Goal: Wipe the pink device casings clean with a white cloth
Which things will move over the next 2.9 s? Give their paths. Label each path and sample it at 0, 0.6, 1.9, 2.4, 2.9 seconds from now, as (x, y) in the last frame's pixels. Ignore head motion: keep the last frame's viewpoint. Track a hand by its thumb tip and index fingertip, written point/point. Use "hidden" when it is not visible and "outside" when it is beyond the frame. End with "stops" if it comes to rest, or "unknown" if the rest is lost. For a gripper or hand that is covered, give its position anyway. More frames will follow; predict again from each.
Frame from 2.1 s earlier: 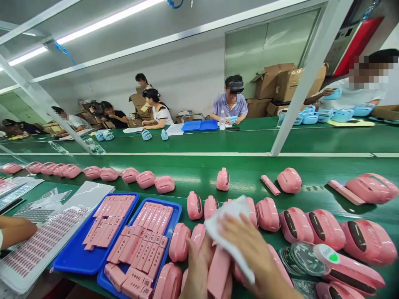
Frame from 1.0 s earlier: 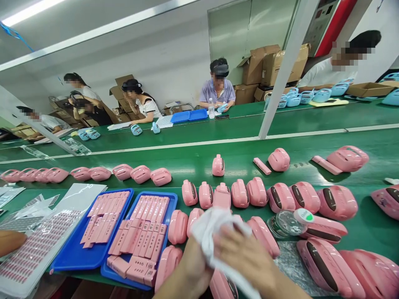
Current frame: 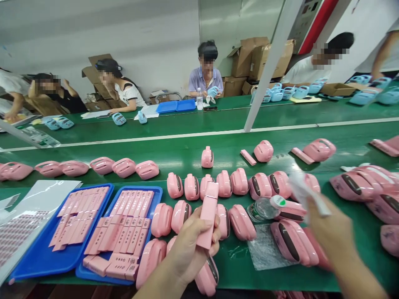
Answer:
white cloth: (307, 193) (332, 199) (284, 200) (301, 198) (285, 191)
pink rectangular toy microphone: (208, 214) (206, 221) (242, 212) (234, 203) (228, 199)
clear plastic bottle with green label: (266, 208) (283, 199) (273, 195) (295, 198) (293, 203)
left hand: (213, 222)/(214, 219) (221, 228)/(219, 219) (257, 220)/(248, 220) (259, 217)/(251, 210) (224, 183)/(242, 193)
right hand: (305, 199)/(300, 187) (320, 192)/(329, 191) (294, 197)/(288, 192) (300, 190)/(299, 190) (280, 193)/(280, 184)

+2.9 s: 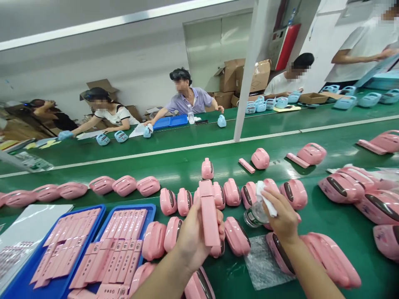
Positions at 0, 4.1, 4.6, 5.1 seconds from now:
white cloth: (267, 199) (202, 233) (248, 208) (205, 239)
pink rectangular toy microphone: (209, 213) hidden (196, 225) (199, 210)
clear plastic bottle with green label: (257, 213) (245, 218) stops
right hand: (264, 201)/(262, 192) (200, 269)/(191, 230) (269, 204)/(256, 191) (209, 267)/(196, 243)

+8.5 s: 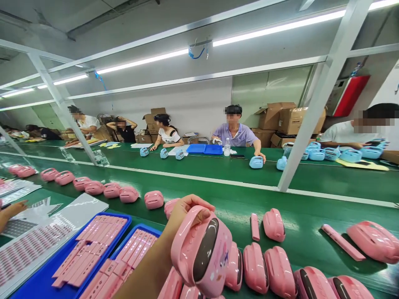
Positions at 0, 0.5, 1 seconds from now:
pink speaker casing with handle: (203, 249) outside outside
left hand: (212, 211)/(207, 208) (228, 250)/(221, 241) (280, 287)/(263, 270)

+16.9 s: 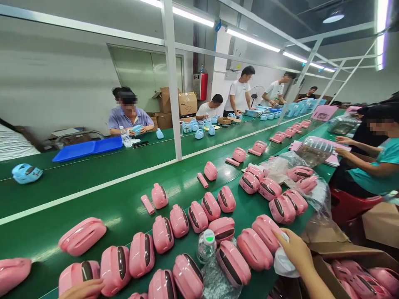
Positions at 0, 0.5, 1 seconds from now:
white cloth: (284, 257) (251, 239) (253, 242)
clear plastic bottle with green label: (206, 247) (209, 244) (200, 237)
pink speaker casing with handle: (221, 228) (221, 228) (228, 220)
right hand: (274, 229)/(276, 233) (241, 223)/(238, 213) (239, 221)/(239, 218)

